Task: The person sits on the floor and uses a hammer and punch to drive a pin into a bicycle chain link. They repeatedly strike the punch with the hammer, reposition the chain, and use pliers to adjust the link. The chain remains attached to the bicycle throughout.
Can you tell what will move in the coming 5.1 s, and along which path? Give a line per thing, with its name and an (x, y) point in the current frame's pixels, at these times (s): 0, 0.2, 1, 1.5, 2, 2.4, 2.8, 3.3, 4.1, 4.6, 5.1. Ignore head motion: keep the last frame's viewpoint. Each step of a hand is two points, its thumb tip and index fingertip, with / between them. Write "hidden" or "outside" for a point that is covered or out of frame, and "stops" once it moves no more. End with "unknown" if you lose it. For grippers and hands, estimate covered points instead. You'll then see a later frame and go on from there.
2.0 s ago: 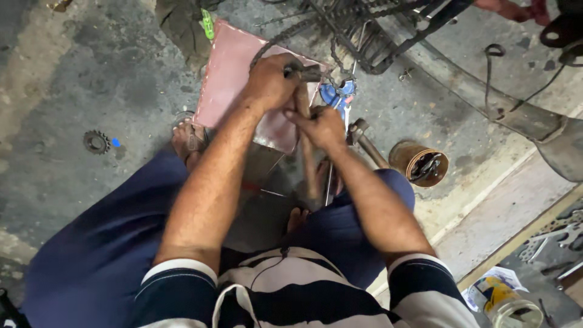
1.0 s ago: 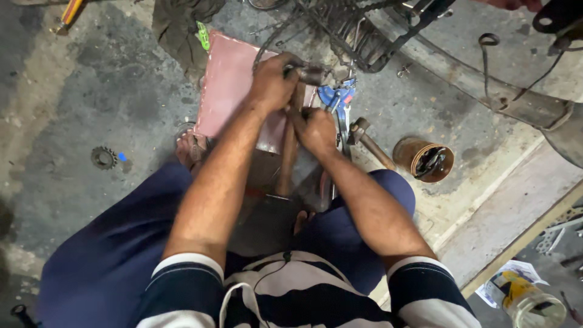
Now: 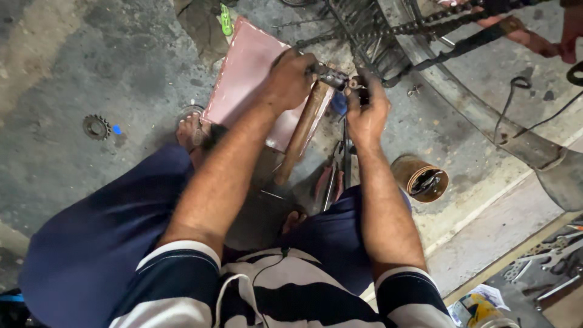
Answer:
hammer with dark wooden handle: hidden hidden hidden hidden hidden hidden hidden hidden (371, 151) (397, 120) (382, 111)
small metal nut: (354, 84) (347, 82) (344, 75) (347, 71) (335, 75) (333, 75) (332, 75) (332, 73) (335, 72) (335, 72) hidden
right hand: (350, 91)/(360, 72) (346, 91)/(352, 77) (345, 83)/(357, 60) (347, 79)/(363, 57) (336, 84)/(351, 58) (334, 82)/(348, 58) (333, 84)/(349, 57) (336, 86)/(351, 58) (369, 160)/(381, 153) (395, 133)/(399, 131) (376, 124)/(389, 106)

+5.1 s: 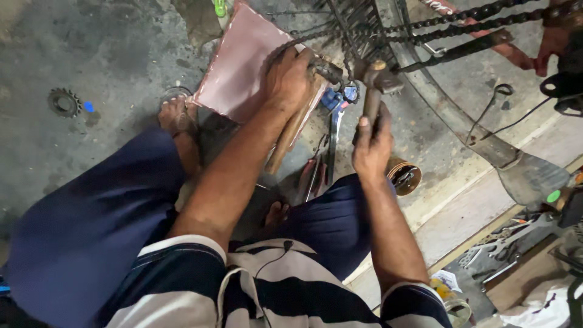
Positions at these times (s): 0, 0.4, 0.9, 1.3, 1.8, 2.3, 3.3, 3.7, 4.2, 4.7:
hammer with dark wooden handle: (371, 108) (363, 103) (424, 85) (372, 91) (355, 105) (362, 112) (348, 127) (344, 131) (331, 150) (322, 155)
bicycle chain: (308, 38) (292, 32) (284, 37) (294, 31) (295, 36) (311, 42) (314, 34) (324, 52) (329, 60) (325, 61)
left hand: (311, 75)/(311, 54) (305, 76)/(311, 60) (309, 77)/(313, 64) (304, 77)/(310, 64) (308, 81)/(315, 62) (304, 79)/(307, 64) (313, 70)/(311, 65) (303, 78)/(300, 78) (315, 61)/(314, 61) (299, 60)/(295, 63)
right hand: (364, 120)/(376, 104) (359, 120)/(374, 100) (400, 117)/(434, 96) (366, 113)/(389, 93) (352, 122)/(367, 104) (338, 120)/(355, 117) (323, 114)/(328, 121) (322, 104)/(318, 108) (311, 147)/(331, 138) (275, 107)/(320, 94)

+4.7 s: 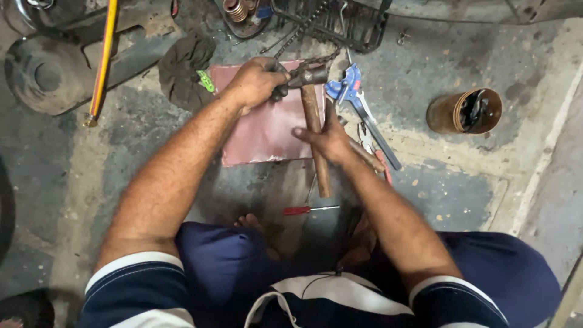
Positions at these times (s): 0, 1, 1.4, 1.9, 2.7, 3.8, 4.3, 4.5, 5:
hammer with light wooden handle: (314, 130) (353, 137) (321, 121) (309, 122) (299, 126) stops
hammer with dark wooden handle: (363, 153) (363, 153) (363, 153) (363, 153) (363, 153) (363, 153) (346, 140) (340, 136) (291, 98)
bicycle chain: (310, 61) (313, 58) (303, 77) (314, 76) (305, 76) (325, 94) (331, 85) (331, 92) (336, 73)
pink square board: (266, 116) (263, 132) (241, 167) stops
left hand: (287, 76)/(287, 82) (292, 78)/(292, 67) (278, 98)/(279, 87) (287, 96)/(297, 83) (281, 92)/(288, 90) (286, 93)/(286, 91) (281, 95)/(282, 90) (283, 90)/(286, 90) (287, 87)/(289, 83)
right hand: (294, 129)/(328, 92) (338, 126)/(345, 116) (312, 130)/(321, 113) (300, 118)/(310, 99) (305, 104)/(299, 85) (303, 107)/(307, 104) (315, 117)/(319, 103) (351, 159)/(369, 141) (326, 118)/(332, 98)

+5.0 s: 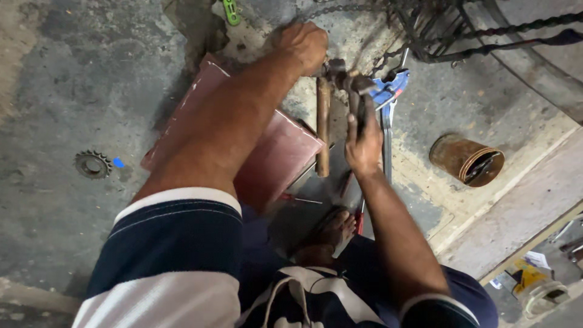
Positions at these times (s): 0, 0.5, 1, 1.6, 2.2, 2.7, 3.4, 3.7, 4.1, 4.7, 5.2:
hammer with dark wooden handle: (358, 108) (385, 101) (363, 98) (393, 100) (382, 86) (381, 94) (362, 109) (348, 139) (347, 159) stops
bicycle chain: (378, 64) (348, 86) (345, 77) (348, 82) (350, 76) (355, 80) (377, 65) (348, 91) (335, 99) (412, 42) (419, 30)
left hand: (317, 52)/(319, 46) (319, 45)/(321, 45) (322, 45)/(322, 43) (327, 45)/(323, 43) (328, 44)/(321, 40) (329, 46)/(320, 41) (328, 52)/(315, 45) (320, 67)/(308, 54) (328, 98)/(345, 89) (419, 108)/(435, 71) (416, 99)/(446, 69)
right hand: (352, 116)/(368, 96) (377, 105)/(382, 99) (360, 104)/(374, 79) (381, 107)/(393, 90) (377, 102)/(395, 78) (375, 102)/(392, 80) (356, 119)/(368, 100) (348, 138)/(358, 122) (348, 137)/(351, 122) (449, 117)/(460, 93) (441, 109)/(454, 75)

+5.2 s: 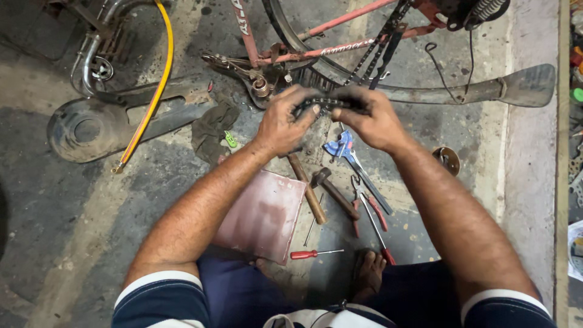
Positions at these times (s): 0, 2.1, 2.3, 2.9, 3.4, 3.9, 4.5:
bicycle chain: (326, 102) (317, 79) (291, 98) stops
dirty olive rag: (212, 129) (212, 129) (212, 129) (217, 123) (339, 119) (328, 122) (359, 108)
left hand: (316, 111)/(319, 95) (124, 42)/(116, 44) (176, 98)/(162, 96) (192, 131)/(178, 132) (299, 116)/(298, 97) (263, 137)/(278, 135) (278, 115)/(318, 110)
right hand: (336, 113)/(332, 99) (340, 44)/(348, 39) (335, 152)/(330, 143) (345, 213)/(333, 194) (308, 112)/(282, 108) (290, 123)/(278, 128) (343, 102)/(341, 88)

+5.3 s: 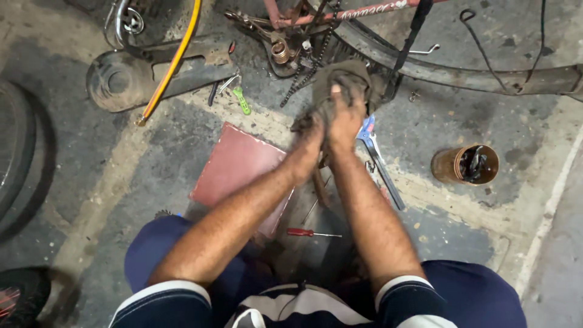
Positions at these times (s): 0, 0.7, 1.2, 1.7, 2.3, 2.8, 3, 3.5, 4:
dirty olive rag: (342, 87) (353, 96) (329, 100) (321, 103) (356, 91) (350, 86) (342, 76) (338, 84) (322, 83)
left hand: (315, 117)/(324, 116) (340, 123)/(332, 94) (363, 150)/(336, 87) (362, 136)/(327, 81) (365, 136)/(372, 115) (346, 128)/(354, 109) (287, 96)/(324, 83) (314, 109)/(305, 78) (304, 94)/(291, 71)
right hand: (334, 87)/(339, 78) (363, 75)/(369, 68) (342, 88)/(347, 72) (335, 98)/(340, 80) (374, 75)/(375, 60) (368, 78)/(365, 66) (329, 95)/(338, 83) (332, 97)/(349, 80) (323, 102)/(314, 92)

